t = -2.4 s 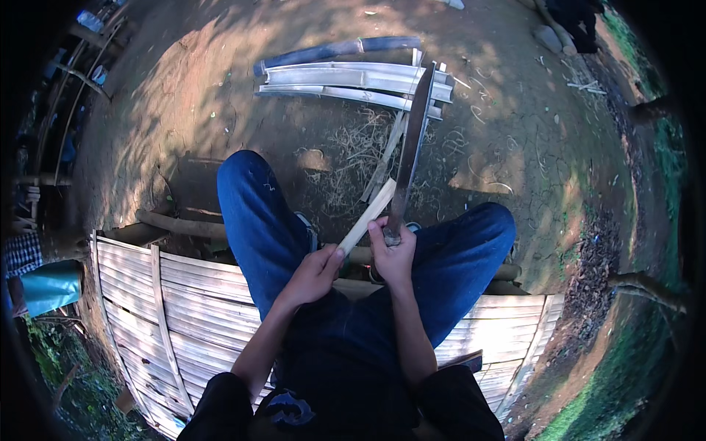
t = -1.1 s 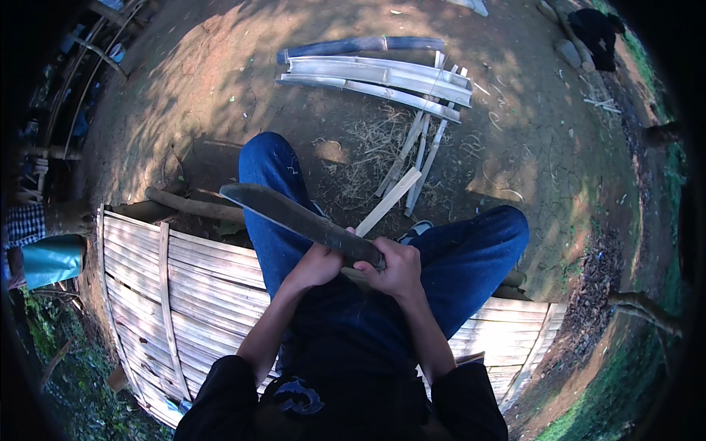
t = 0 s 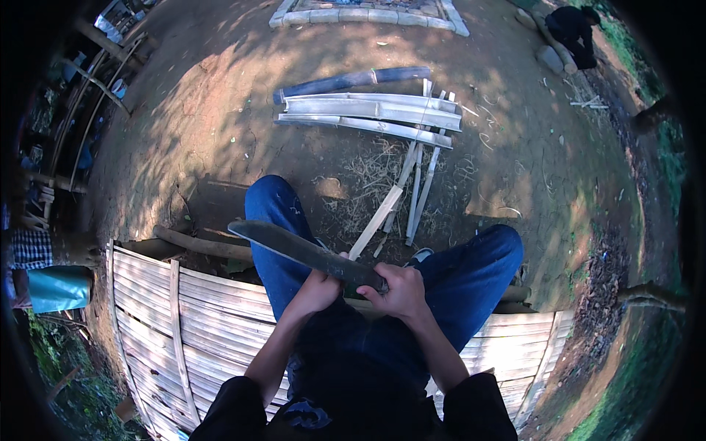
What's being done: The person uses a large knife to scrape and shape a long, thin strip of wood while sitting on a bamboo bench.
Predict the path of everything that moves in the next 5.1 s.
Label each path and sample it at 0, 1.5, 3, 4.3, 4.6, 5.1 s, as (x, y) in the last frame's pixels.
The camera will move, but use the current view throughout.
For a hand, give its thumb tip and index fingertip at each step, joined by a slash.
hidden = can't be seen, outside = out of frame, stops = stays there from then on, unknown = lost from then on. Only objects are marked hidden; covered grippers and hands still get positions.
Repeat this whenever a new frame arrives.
large machete knife: (313, 256) (323, 245) (327, 235) (330, 244) (357, 216) (319, 255)
long thin bamboo strip: (362, 241) (364, 233) (365, 221) (382, 234) (358, 246) (375, 238)
right hand: (354, 291)/(381, 277) (360, 279)/(387, 270) (365, 277)/(390, 263) (373, 279)/(400, 264) (386, 259)/(409, 253) (367, 277)/(393, 263)

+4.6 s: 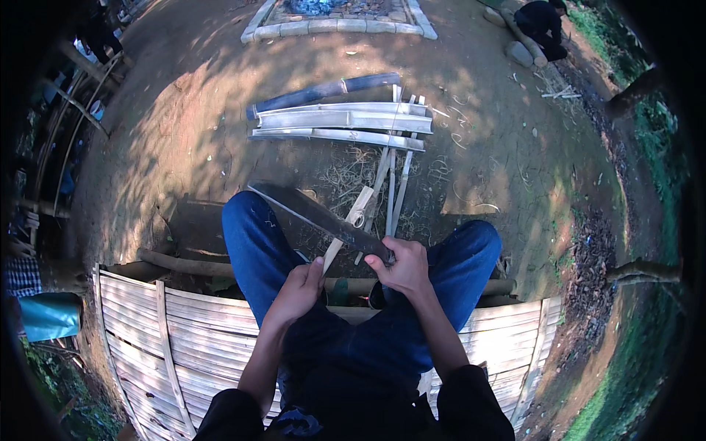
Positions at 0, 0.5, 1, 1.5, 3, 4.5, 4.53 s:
large machete knife: (329, 223) (295, 264) (307, 241) (330, 198) (413, 157) (420, 163) (420, 162)
long thin bamboo strip: (333, 251) (348, 242) (347, 225) (327, 240) (335, 246) (296, 325) (295, 325)
left hand: (321, 265)/(323, 287) (324, 263)/(321, 286) (321, 259)/(320, 281) (315, 255)/(318, 280) (329, 258)/(324, 268) (348, 265)/(340, 273) (348, 264)/(340, 273)
right hand: (361, 262)/(384, 254) (344, 281)/(369, 265) (355, 259)/(380, 246) (368, 237)/(386, 232) (386, 218)/(388, 220) stops

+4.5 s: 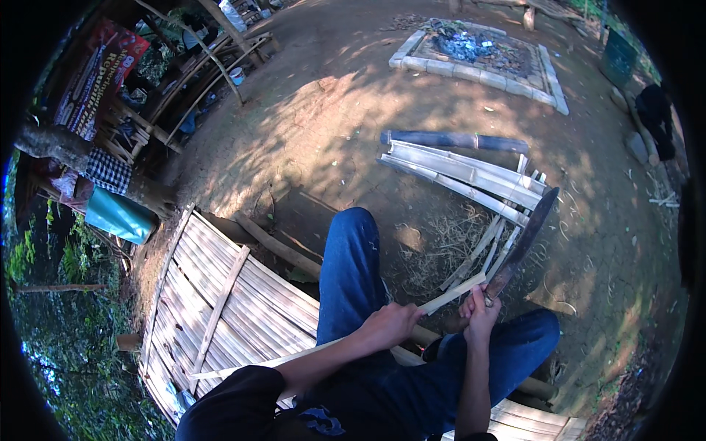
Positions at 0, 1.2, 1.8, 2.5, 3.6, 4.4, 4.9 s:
large machete knife: (522, 245) (477, 236) (455, 243) (445, 253) (474, 253) (477, 250) (475, 259)
long thin bamboo strip: (351, 341) (279, 214) (418, 190) (425, 244) (420, 146) (443, 286) (442, 296)
left hand: (423, 311)/(412, 316) (413, 303)/(403, 295) (429, 276)/(431, 249) (427, 304)/(431, 311) (408, 254)/(413, 264) (418, 315)/(412, 319) (422, 321)/(416, 319)
right hand: (477, 286)/(479, 289) (452, 292)/(455, 288) (430, 299)/(437, 294) (428, 293)/(435, 302) (450, 288)/(456, 295) stops

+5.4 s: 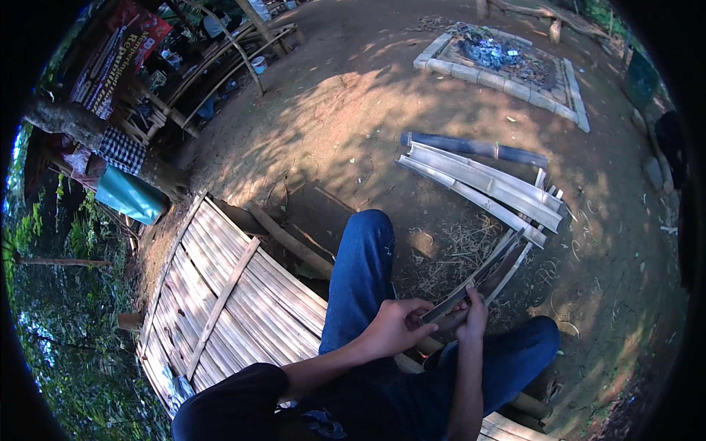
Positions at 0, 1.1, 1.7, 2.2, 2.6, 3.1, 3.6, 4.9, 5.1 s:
large machete knife: (492, 280) (495, 274) (493, 273) (490, 271) (491, 271) (491, 271) (492, 272) (407, 221) (401, 235)
long thin bamboo strip: (452, 300) (436, 249) (434, 246) (432, 245) (432, 248) (429, 246) (427, 246) (432, 251) (426, 247)
left hand: (433, 327)/(433, 308) (405, 233)/(409, 219) (396, 230)/(405, 218) (388, 225)/(393, 214) (391, 230)/(400, 220) (382, 225)/(387, 218) (388, 230)/(385, 216) (385, 243)/(382, 236) (375, 238)/(368, 231)
right hand: (469, 286)/(471, 291) (472, 284)/(471, 289) (468, 284)/(469, 291) (463, 284)/(467, 292) (463, 284)/(466, 293) (464, 284)/(466, 293) (464, 284)/(466, 293) (405, 304)/(394, 297) (399, 311)/(389, 312)

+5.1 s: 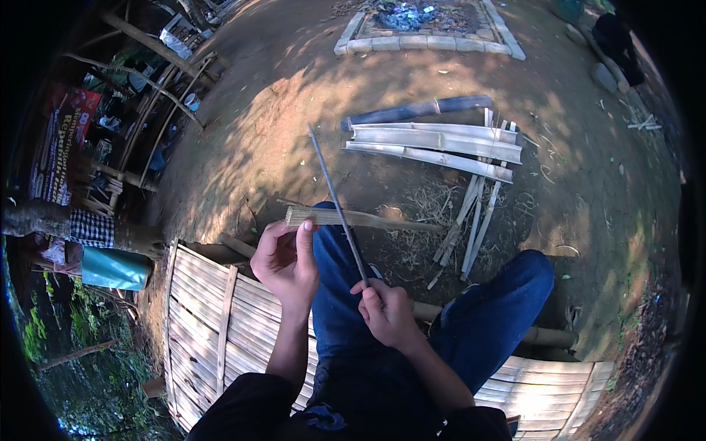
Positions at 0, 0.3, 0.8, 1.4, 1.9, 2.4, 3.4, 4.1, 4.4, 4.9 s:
large machete knife: (342, 216) (371, 229) (378, 228) (364, 228) (382, 222) (407, 224) (384, 242) (371, 235) (377, 236) (381, 232)
long thin bamboo strip: (362, 219) (361, 221) (365, 223) (362, 230) (351, 244) (366, 269) (343, 241) (339, 248) (362, 242) (363, 241)
left hand: (309, 228)/(301, 223) (300, 229)/(294, 224) (302, 229)/(291, 209) (321, 231)/(306, 228) (353, 243)/(346, 239) (374, 272)/(369, 261) (321, 256)/(339, 250) (303, 262)/(321, 250) (315, 263)/(325, 257) (316, 262)/(321, 258)
right hand: (363, 288)/(357, 292) (373, 277)/(364, 290) (380, 275)/(366, 291) (379, 282)/(367, 287) (390, 283)/(371, 290) (411, 286)/(388, 300) (406, 283)/(385, 312) (383, 304)/(371, 329) (384, 310)/(373, 331) (387, 303)/(376, 328)

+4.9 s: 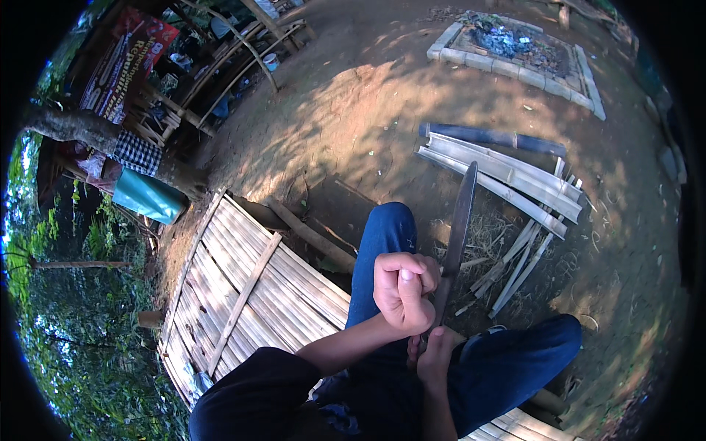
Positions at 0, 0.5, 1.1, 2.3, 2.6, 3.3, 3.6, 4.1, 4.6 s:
large machete knife: (453, 254) (445, 252) (459, 258) (440, 250) (461, 246) (422, 249) (439, 252) (440, 255) (442, 259)
long thin bamboo strip: (462, 265) (453, 265) (445, 273) (427, 266) (436, 270) (437, 259) (446, 266) (445, 263) (453, 265)
left hand: (408, 270)/(415, 268) (405, 269)/(411, 267) (404, 278)/(411, 278) (382, 257)/(382, 261) (389, 272)/(389, 278) (351, 239)/(352, 243) (364, 253)/(365, 257) (360, 247)/(360, 251) (366, 249)/(368, 251)
right hand: (439, 324)/(416, 344) (435, 324)/(415, 344) (444, 317)/(423, 333) (433, 303)/(422, 329) (448, 295)/(437, 317) (417, 301)/(411, 324) (418, 303)/(410, 319) (426, 300)/(414, 320) (422, 301)/(415, 315)

